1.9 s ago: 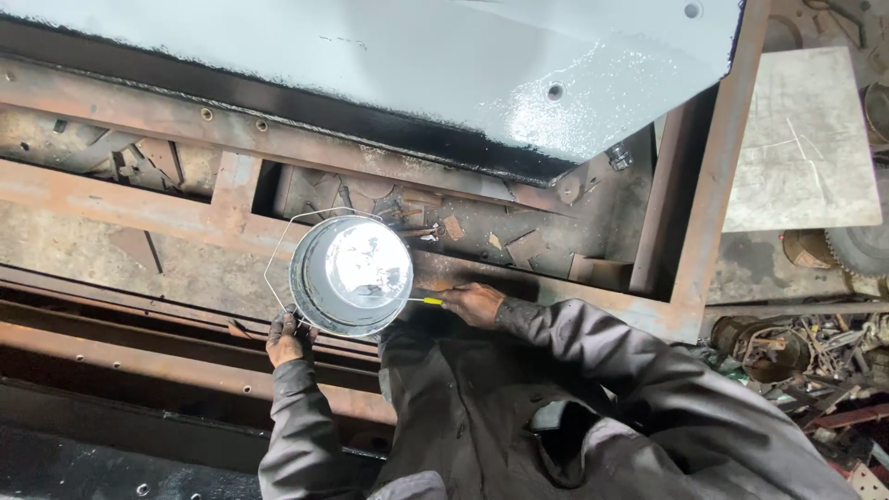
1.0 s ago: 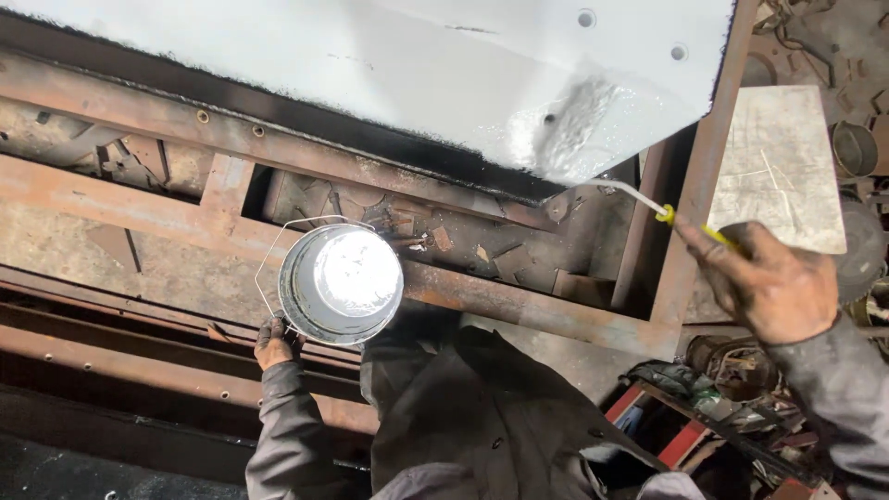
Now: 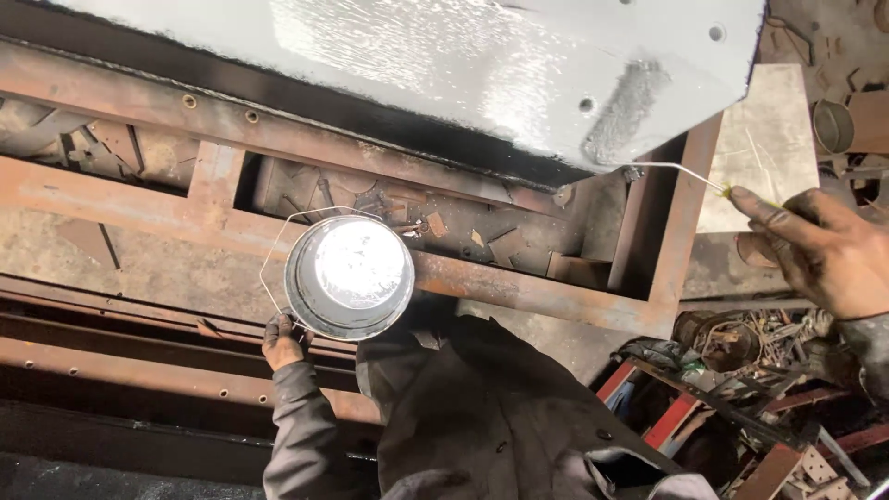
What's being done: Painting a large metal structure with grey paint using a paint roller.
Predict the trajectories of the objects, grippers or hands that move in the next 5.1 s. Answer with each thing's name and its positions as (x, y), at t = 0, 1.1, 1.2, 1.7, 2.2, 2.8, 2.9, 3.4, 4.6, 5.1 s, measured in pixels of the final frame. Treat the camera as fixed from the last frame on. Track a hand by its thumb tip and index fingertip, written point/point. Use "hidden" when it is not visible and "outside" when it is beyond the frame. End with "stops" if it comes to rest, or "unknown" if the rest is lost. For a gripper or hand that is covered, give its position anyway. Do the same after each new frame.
small paint roller with yellow handle: (681, 168) (414, 83) (254, 31) (646, 197) (224, 66) (707, 238) (732, 252) (610, 159) (667, 282) (570, 187)
left hand: (283, 315)/(288, 312) (287, 312)/(291, 309) (290, 311)/(294, 307) (288, 312)/(293, 310) (288, 312)/(291, 304) (284, 310)/(286, 298) (285, 310)/(286, 298) (272, 306)/(267, 302) (481, 117)/(470, 108) (199, 364)/(209, 367)
right hand: (753, 245)/(740, 201) (502, 128)/(476, 95) (382, 68)/(334, 41) (715, 266)/(697, 237) (360, 116)/(303, 87) (782, 316)/(762, 280) (807, 329)/(793, 292) (704, 233)/(683, 190) (728, 343)/(728, 317) (644, 239)/(630, 207)

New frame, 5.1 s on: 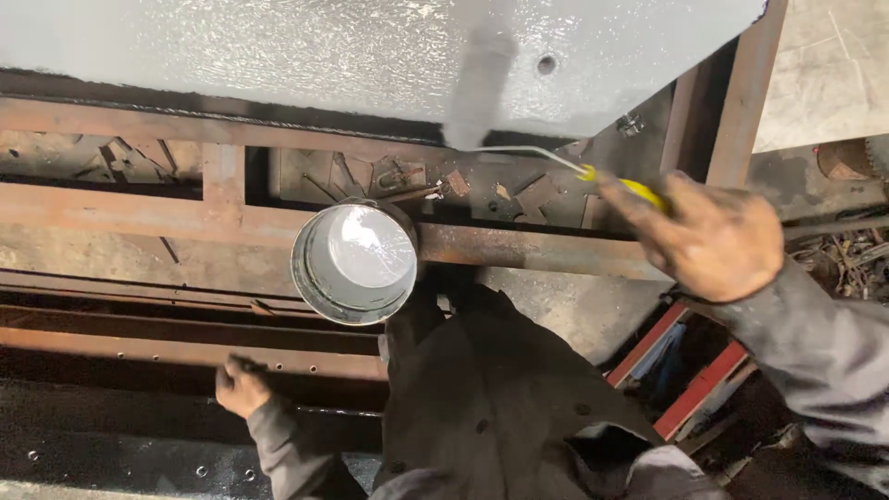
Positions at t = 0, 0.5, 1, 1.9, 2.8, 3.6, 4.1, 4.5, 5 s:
small paint roller with yellow handle: (542, 151) (590, 139) (364, 77) (206, 87) (295, 132) (289, 134) (147, 65) outside (164, 102)
left hand: (228, 355)/(240, 355) (296, 395)/(302, 401) (280, 318)/(284, 314) (339, 273)/(337, 269) (331, 277)/(334, 269) (324, 263)/(327, 264) (311, 268)/(313, 252) (313, 255)/(317, 241) (271, 246)/(266, 236)
right hand: (634, 203)/(612, 169) (700, 201)/(667, 163) (472, 133)/(426, 95) (262, 162)/(225, 116) (350, 198)/(314, 160) (365, 209)/(331, 165) (235, 129)/(194, 83) outside (229, 170)/(189, 119)

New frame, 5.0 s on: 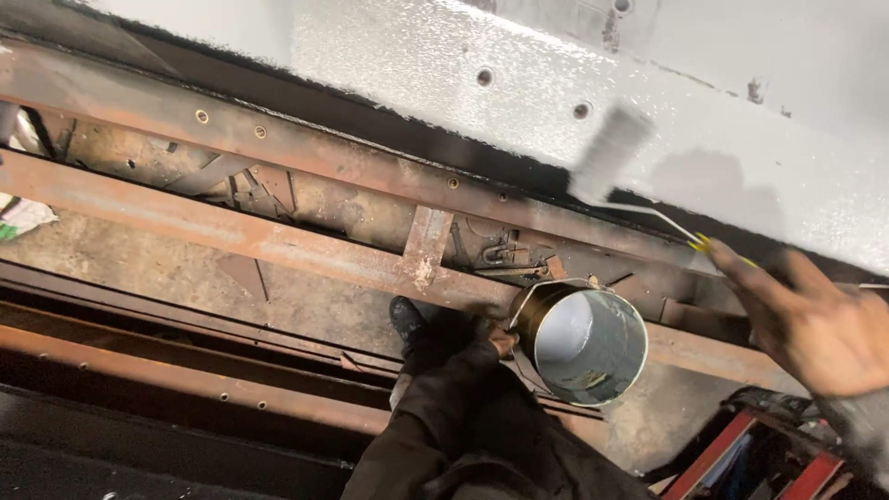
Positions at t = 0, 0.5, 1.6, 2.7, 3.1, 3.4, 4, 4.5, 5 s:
small paint roller with yellow handle: (656, 212) hidden (648, 395) (654, 391) (638, 377) (627, 378) (598, 375) (607, 372) (596, 382)
left hand: (500, 319)/(489, 308) (454, 66)/(441, 51) (553, 257)/(554, 244) (687, 200)/(683, 199) (452, 308)/(448, 299) (517, 323)/(512, 320) outside outside outside

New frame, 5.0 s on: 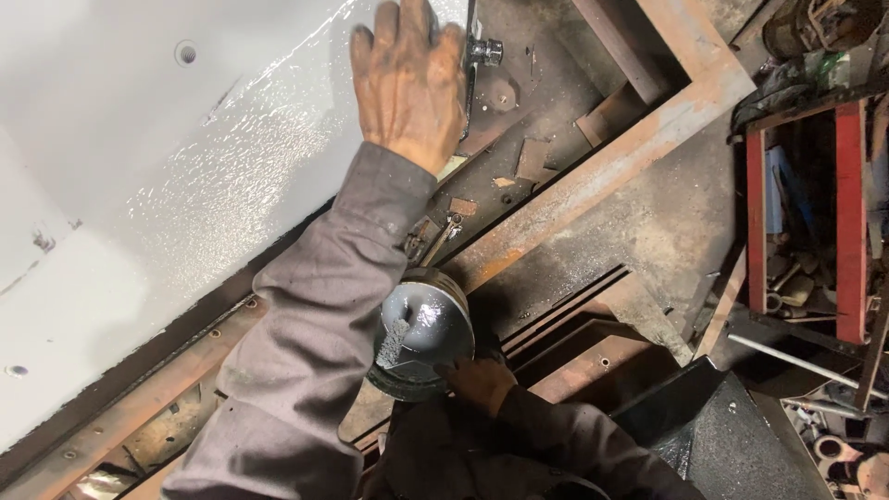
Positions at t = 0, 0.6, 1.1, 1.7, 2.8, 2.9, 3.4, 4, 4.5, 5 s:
small paint roller with yellow handle: (417, 372) (420, 374) (421, 376) (435, 384) (450, 171) (442, 151) (432, 129) (425, 126) (423, 270) (504, 299)
left hand: (440, 63)/(447, 48) (432, 47)/(452, 28) (435, 46)/(432, 17) (471, 244)/(472, 230) (370, 318)/(369, 313) (363, 321)/(361, 314) (349, 329)/(345, 331) (312, 364)/(321, 362) (335, 366)/(354, 361) (399, 341)/(412, 333)
right hand: (454, 386)/(436, 368) (462, 393)/(445, 368) (463, 398)/(441, 373) (473, 399)/(448, 381) (489, 265)/(495, 231) (478, 245)/(484, 208) (457, 218)/(460, 182) (431, 215)/(434, 176) (463, 360)/(468, 323) (535, 377)/(539, 341)

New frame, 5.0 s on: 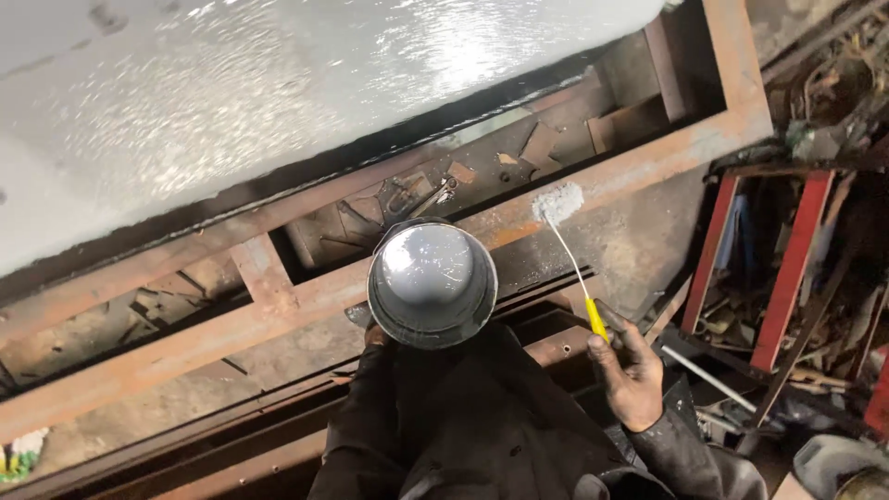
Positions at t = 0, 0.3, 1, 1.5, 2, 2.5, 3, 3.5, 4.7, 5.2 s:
small paint roller with yellow handle: (574, 261) (532, 268) (466, 290) (468, 264) (386, 291) (149, 405) (17, 462) outside (30, 449) outside
metal paint bucket with wire handle: (432, 282) (432, 282) (432, 282) (433, 278) (302, 351) (40, 438) outside (98, 387) outside outside
left hand: (396, 287)/(405, 283) (404, 297)/(412, 292) (407, 328)/(401, 324) (389, 325)/(379, 313) (263, 397)/(263, 387) outside outside (17, 465)/(37, 451) outside outside
right hand: (594, 341)/(601, 308) (574, 339)/(572, 305) (517, 344)/(510, 316) (528, 332)/(514, 304) (445, 356)/(433, 322) (192, 464)/(195, 433) outside/(55, 473) (6, 455)/(12, 444) (66, 461)/(72, 450) (27, 490)/(26, 467)

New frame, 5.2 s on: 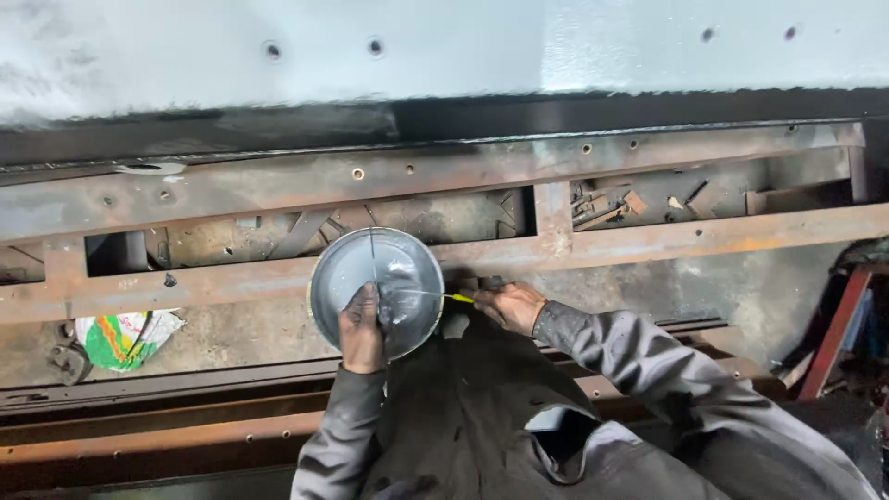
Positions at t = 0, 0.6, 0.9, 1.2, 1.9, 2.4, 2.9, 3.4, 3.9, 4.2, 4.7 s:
small paint roller with yellow handle: (424, 292) (475, 272) (472, 276) (462, 272) (590, 193) (447, 68) (563, 74) (664, 80) (391, 64) (91, 73) (621, 68)
metal paint bucket with wire handle: (376, 293) (425, 272) (418, 278) stops
left hand: (368, 289)/(383, 285) (402, 285)/(412, 295) (370, 316)/(365, 314) (373, 330)/(369, 323) (379, 335)/(373, 328) (388, 337)/(377, 333) (390, 334)/(384, 327) (380, 337)/(376, 330) (388, 336)/(383, 330) (386, 332)/(382, 324) (382, 341)/(379, 324)
right hand: (481, 307)/(470, 291) (513, 283)/(497, 273) (514, 288)/(501, 276) (513, 280)/(497, 268) (689, 219)/(670, 191) (529, 98)/(493, 68) unknown

